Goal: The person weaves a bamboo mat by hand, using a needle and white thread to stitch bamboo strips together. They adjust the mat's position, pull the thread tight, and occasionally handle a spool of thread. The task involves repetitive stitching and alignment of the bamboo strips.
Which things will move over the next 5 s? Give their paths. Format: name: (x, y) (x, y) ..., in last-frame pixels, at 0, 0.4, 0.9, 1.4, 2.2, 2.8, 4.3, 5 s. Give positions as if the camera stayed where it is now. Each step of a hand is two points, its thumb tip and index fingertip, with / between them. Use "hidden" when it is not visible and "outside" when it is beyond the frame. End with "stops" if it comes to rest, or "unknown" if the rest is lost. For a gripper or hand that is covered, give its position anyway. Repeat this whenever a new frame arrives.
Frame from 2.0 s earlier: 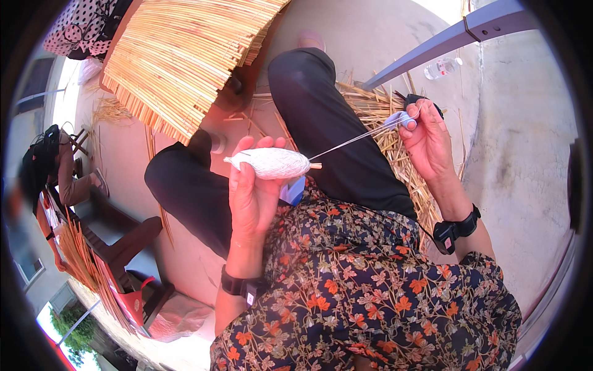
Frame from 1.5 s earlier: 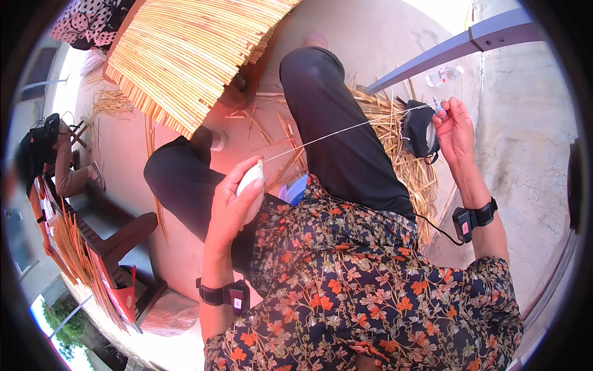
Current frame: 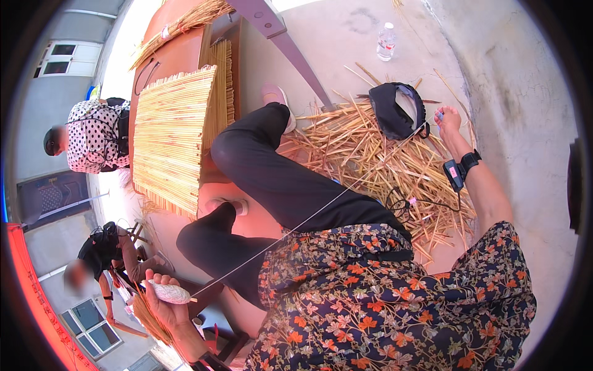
spool of white thread: (171, 293) (162, 287) (175, 236) (170, 205) (172, 204) (164, 185) (195, 304) (192, 306)
left hand: (145, 282)/(149, 271) (138, 279)/(139, 268) (141, 241)/(142, 223) (153, 190)/(157, 182) (160, 190)/(163, 184) (152, 177)/(149, 177) (180, 297)/(180, 285) (175, 301)/(174, 279)
right hand: (443, 105)/(444, 105) (461, 117)/(460, 117) (243, 199)/(248, 204) (156, 134)/(159, 139) (177, 74)/(178, 78) (174, 61)/(176, 63) outside (195, 272)/(203, 270)

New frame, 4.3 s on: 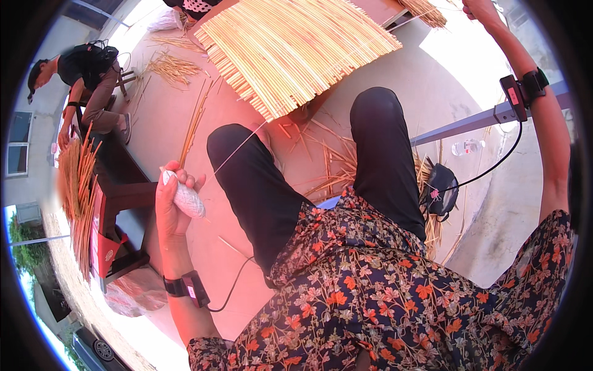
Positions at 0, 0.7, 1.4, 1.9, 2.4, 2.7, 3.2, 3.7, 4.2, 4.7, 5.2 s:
spool of white thread: (185, 198) (229, 205) (221, 220) (240, 223) (361, 122) (426, 182) (416, 187) (411, 197) (413, 195) (411, 186) (413, 183)
black smartphone: hidden hidden hidden hidden hidden hidden (455, 194) (422, 196) (437, 191) (447, 208) (407, 202)
left hand: (175, 177)/(181, 163) (212, 183)/(227, 153) (221, 210)/(214, 201) (231, 207)/(234, 209) (383, 93)/(387, 100) (440, 180)/(434, 175) (428, 192)/(423, 189) (422, 201)/(418, 196) (425, 198)/(420, 193) (423, 188)/(419, 185) (425, 182)/(422, 178)
right hand: outside (282, 167)/(285, 172) (380, 133)/(386, 138) (396, 171)/(405, 178) (376, 278)/(370, 278) (407, 265)/(393, 264) (446, 215)/(439, 214) (421, 204)/(420, 207) (425, 196)/(424, 198) (444, 224)/(442, 225) (408, 212)/(405, 213)

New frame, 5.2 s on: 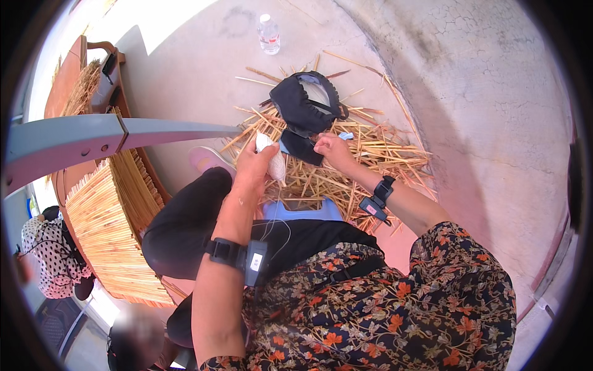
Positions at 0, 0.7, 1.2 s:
spool of white thread: (273, 160) (321, 84) hidden
left hand: (277, 145)/(274, 141) (315, 172)/(307, 165) (250, 211)/(254, 192)
right hand: (314, 149)/(314, 151) (321, 97)/(323, 98) (283, 136)/(282, 140)

